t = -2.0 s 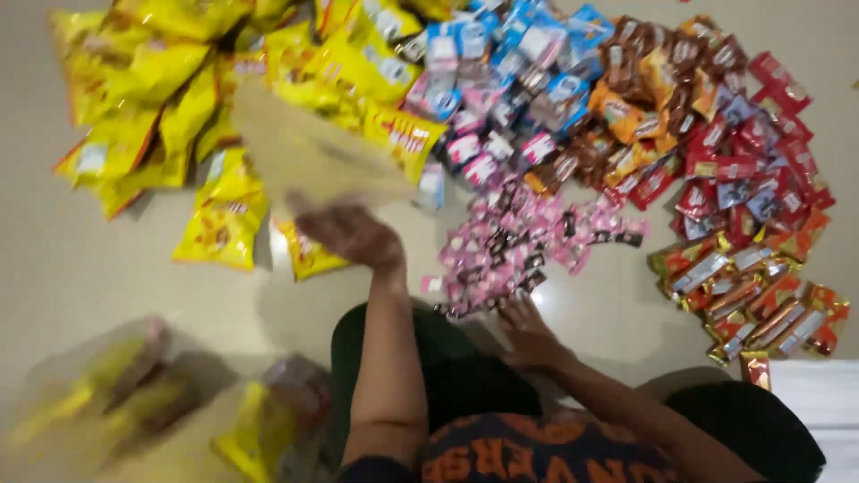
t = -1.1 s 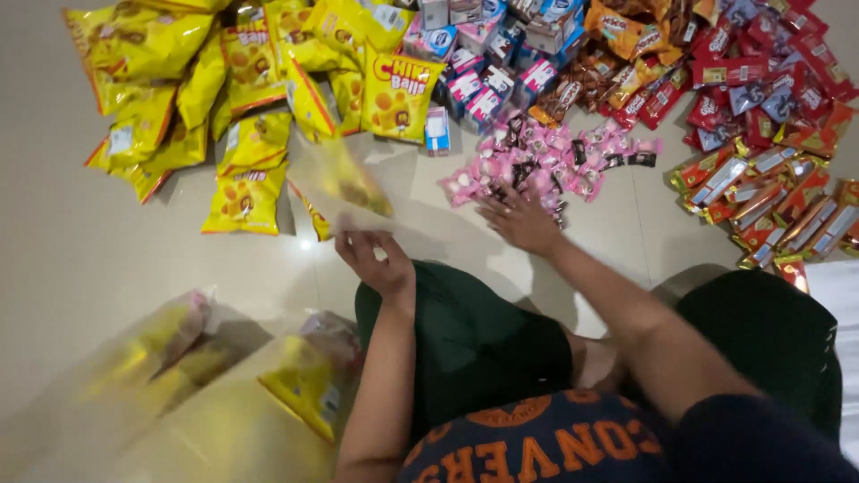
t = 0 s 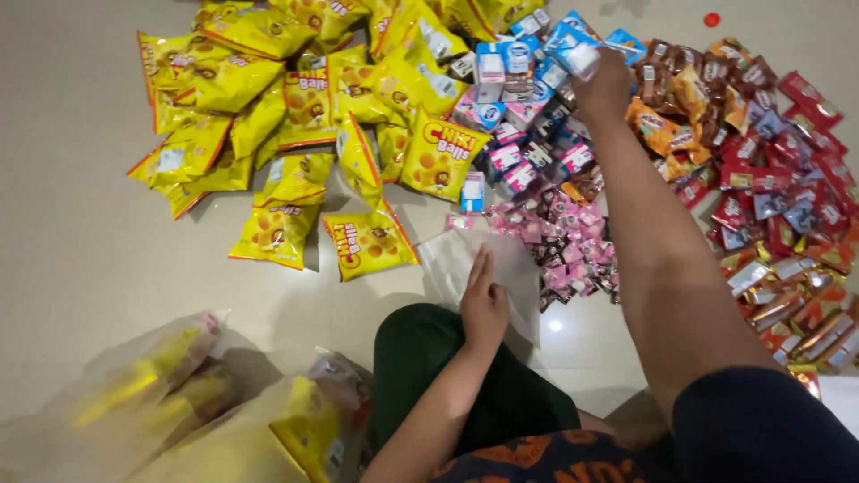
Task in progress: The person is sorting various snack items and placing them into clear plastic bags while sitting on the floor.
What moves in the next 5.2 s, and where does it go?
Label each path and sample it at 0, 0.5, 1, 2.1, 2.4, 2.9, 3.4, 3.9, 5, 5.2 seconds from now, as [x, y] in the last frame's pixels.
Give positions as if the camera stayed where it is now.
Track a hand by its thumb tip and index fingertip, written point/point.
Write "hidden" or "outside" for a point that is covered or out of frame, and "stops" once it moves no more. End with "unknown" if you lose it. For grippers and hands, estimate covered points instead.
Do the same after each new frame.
clear plastic bag: [481, 275] [488, 277] [513, 322] [524, 345] [591, 393] [635, 448] [626, 428] [629, 426] [653, 457] [644, 448]
small blue milk carton: [574, 51] [544, 300] [532, 359] [525, 355] [586, 394] [626, 437] [606, 408] [618, 430] hidden hidden
yellow Chiki Balls packet: [369, 241] [369, 241] [369, 241] [369, 241] [369, 241] [369, 241] [369, 241] [382, 254] [631, 433] [622, 422]
left hand: [494, 284]/[489, 252] [513, 301]/[514, 266] [511, 340]/[506, 316] [498, 346]/[496, 319] [525, 377]/[523, 344] [562, 431]/[598, 388] [359, 227]/[308, 236] [389, 267]/[368, 257] [579, 413]/[631, 409] [587, 413]/[607, 391]
right hand: [572, 78]/[592, 50] [547, 316]/[562, 300] [529, 379]/[540, 349] [559, 364]/[548, 349] [665, 408]/[645, 386] [676, 439]/[660, 400] [686, 420]/[648, 373] [686, 427]/[666, 363] [722, 473]/[711, 441] [718, 473]/[707, 446]

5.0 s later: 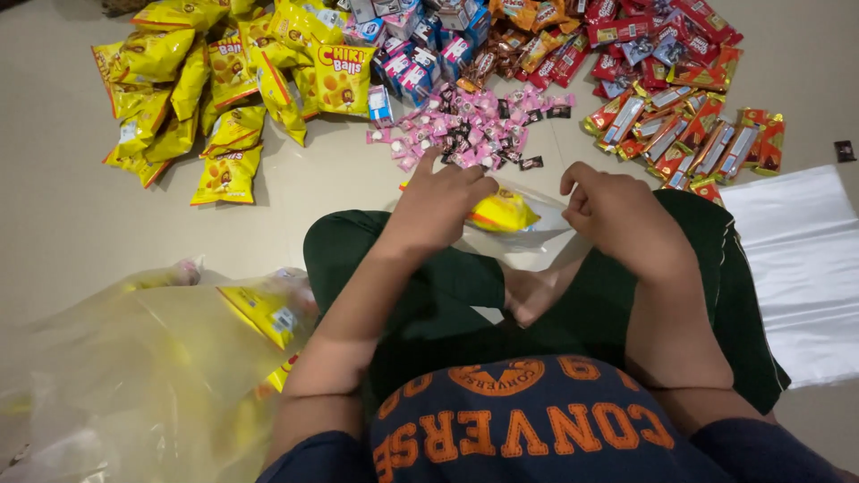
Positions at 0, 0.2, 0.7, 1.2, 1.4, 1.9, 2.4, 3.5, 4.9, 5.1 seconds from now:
clear plastic bag: [521, 225] [517, 225] [513, 222] [516, 214] [514, 214] [503, 230] [476, 231] [475, 227] [507, 191] [531, 174]
yellow Chiki Balls packet: [499, 211] [502, 215] [506, 199] [509, 210] [492, 215] [496, 222] [471, 212] [447, 200] [494, 194] [517, 172]
left hand: [459, 211]/[493, 189] [473, 217]/[487, 195] [503, 223]/[483, 168] [471, 193]/[489, 174] [457, 193]/[477, 174] [457, 222]/[475, 198] [414, 221]/[434, 178] [424, 216]/[438, 176] [444, 181]/[464, 144] [473, 178]/[493, 136]
right hand: [572, 216]/[563, 198] [565, 214]/[557, 199] [559, 198]/[536, 191] [572, 193]/[551, 193] [578, 179]/[552, 178] [559, 207]/[532, 205] [560, 122]/[560, 122] [510, 134]/[517, 124] [554, 155]/[541, 161] [584, 132]/[571, 120]

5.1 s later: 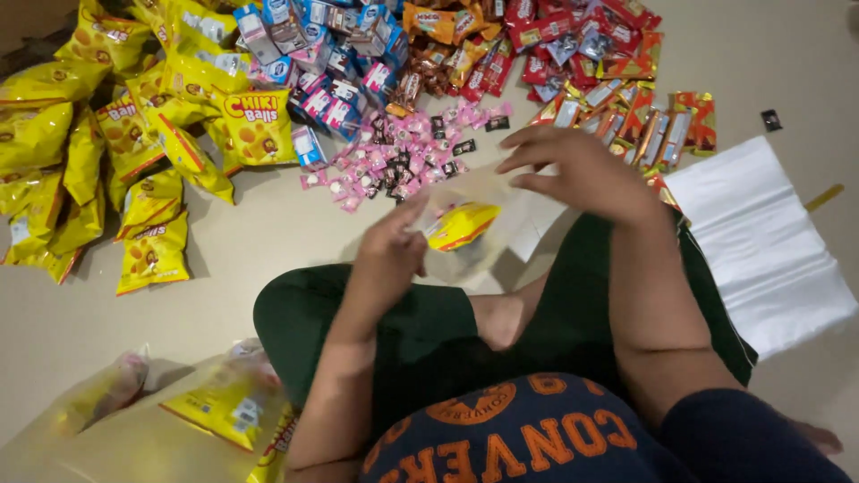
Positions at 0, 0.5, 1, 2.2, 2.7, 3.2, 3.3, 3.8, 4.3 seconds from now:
clear plastic bag: [476, 225] [504, 239] [487, 240] [485, 189] [483, 222] [476, 252] [475, 248] [457, 229] [433, 218]
yellow Chiki Balls packet: [462, 225] [475, 223] [463, 222] [460, 190] [467, 226] [471, 247] [471, 243] [428, 225] [401, 213]
orange and gold wafer bar: hidden [571, 114] [625, 108] hidden [460, 213] hidden hidden hidden hidden
red snack packet: hidden hidden hidden [597, 38] [631, 111] hidden hidden hidden hidden
left hand: [416, 238]/[429, 191] [449, 261]/[456, 212] [438, 250]/[432, 188] [439, 237]/[441, 177] [449, 254]/[447, 195] [456, 284]/[447, 224] [453, 284]/[442, 225] [413, 252]/[388, 199] [395, 256]/[386, 193]
right hand: [522, 174]/[506, 164] [560, 132]/[575, 96] [615, 137]/[658, 91] [583, 70]/[587, 52] [655, 125]/[678, 116] [519, 238]/[510, 220] [531, 235]/[517, 217] [492, 111]/[484, 99] [443, 78]/[446, 70]

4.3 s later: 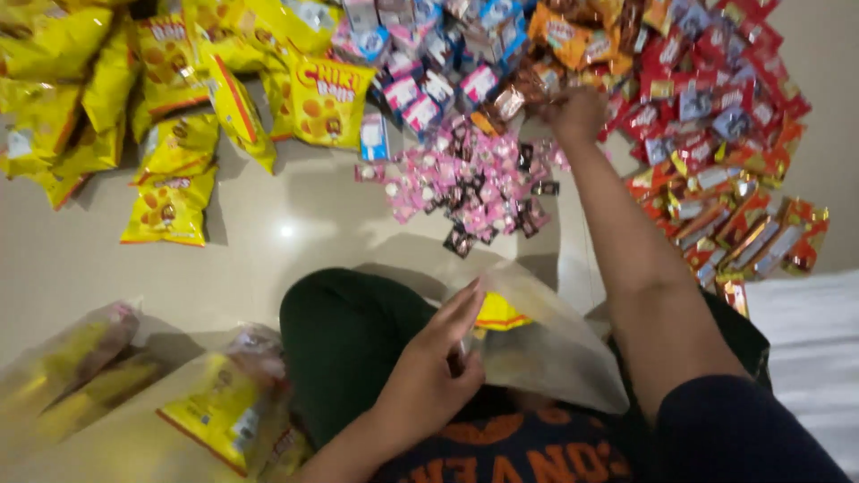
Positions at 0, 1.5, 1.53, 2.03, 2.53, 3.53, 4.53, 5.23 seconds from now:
clear plastic bag: [537, 335] [534, 332] [535, 327] [426, 182] [140, 297] hidden hidden hidden
yellow Chiki Balls packet: [498, 313] [522, 331] [524, 328] [430, 234] [185, 296] hidden hidden hidden
clear plastic bag: hidden hidden hidden hidden hidden hidden [806, 367] [798, 347]
left hand: [477, 361]/[487, 284] [487, 379]/[453, 296] [493, 373]/[461, 289] [376, 212]/[388, 200] [166, 336]/[165, 321] [540, 386]/[544, 357] [507, 393]/[541, 353] [510, 393]/[545, 357]
right hand: [544, 105]/[550, 97] [569, 342]/[575, 269] [567, 342]/[578, 263] [603, 272]/[601, 259] [592, 296]/[588, 282] [766, 321]/[813, 308] [758, 376]/[754, 373] [765, 366]/[764, 379]

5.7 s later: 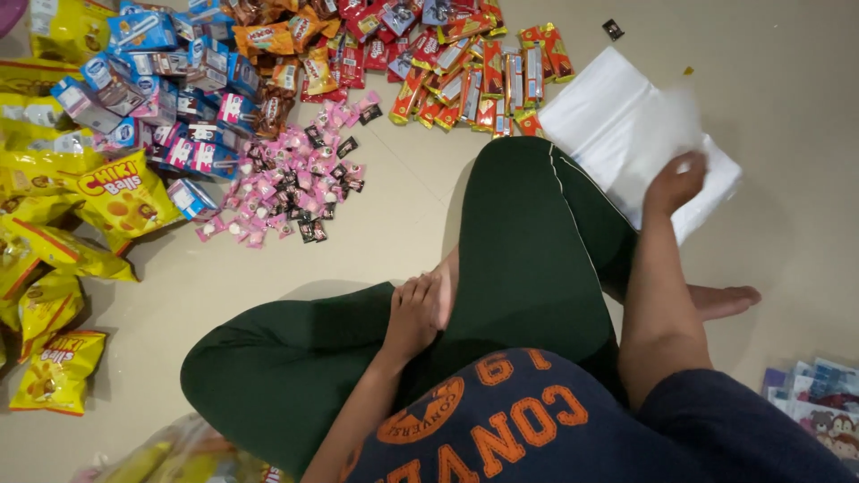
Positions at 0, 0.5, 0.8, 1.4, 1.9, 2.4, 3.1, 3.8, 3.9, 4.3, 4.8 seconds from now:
clear plastic bag: [658, 148] [474, 189] [393, 291] [374, 270] [345, 266] [331, 253] [335, 236] [348, 236] [339, 243] [360, 259] [362, 232]
small blue and pink milk carton: hidden hidden hidden hidden hidden hidden hidden [114, 114] [126, 131] [289, 230] [375, 241]
left hand: [435, 323]/[438, 276] [454, 295]/[388, 239] [381, 296]/[359, 316] [332, 282]/[305, 284] [335, 283]/[300, 254] [320, 267]/[282, 244] [317, 262]/[320, 244] [319, 270]/[317, 239] [295, 254]/[304, 234] [321, 265]/[300, 233] [335, 284]/[326, 253]
right hand: [688, 156]/[696, 150] [434, 219]/[437, 216] [369, 280]/[396, 275] [353, 353]/[343, 309] [359, 264]/[352, 266] [350, 244]/[343, 238] [277, 210]/[281, 204] [116, 125]/[125, 106] [130, 129]/[150, 119] [306, 263]/[288, 209] [398, 252]/[391, 230]

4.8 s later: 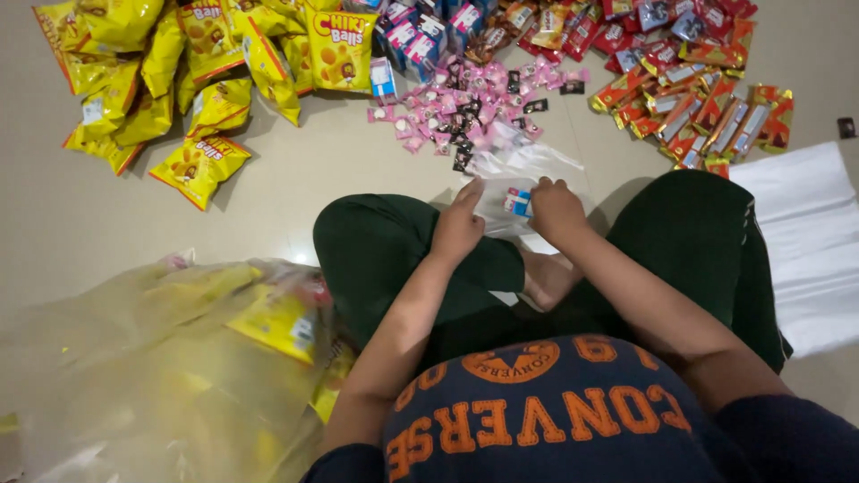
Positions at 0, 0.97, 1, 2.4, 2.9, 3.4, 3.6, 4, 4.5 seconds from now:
clear plastic bag: [521, 188] [554, 170] [555, 166] [427, 202] [467, 232] [482, 230] [471, 224] [467, 226] [481, 220]
small blue and pink milk carton: [519, 203] hidden hidden [404, 159] [437, 190] [446, 211] [445, 212] [444, 213] hidden
yellow Chiki Balls packet: [340, 50] [340, 50] [340, 50] [339, 58] [429, 20] [516, 243] [496, 237] [510, 237] [472, 216]
left hand: [477, 219]/[482, 188] [469, 163]/[504, 148] [465, 159]/[501, 141] [384, 198]/[401, 146] [420, 225]/[428, 166] [444, 246]/[437, 179] [432, 243]/[429, 185] [425, 251]/[414, 188] [430, 260]/[426, 193]
right hand: [536, 223]/[541, 201] [639, 162]/[618, 148] [641, 155]/[620, 140] [354, 71]/[341, 17] [444, 51]/[465, 18] [564, 265]/[554, 220] [536, 265]/[521, 222] [557, 262]/[549, 217] [508, 222]/[507, 194]

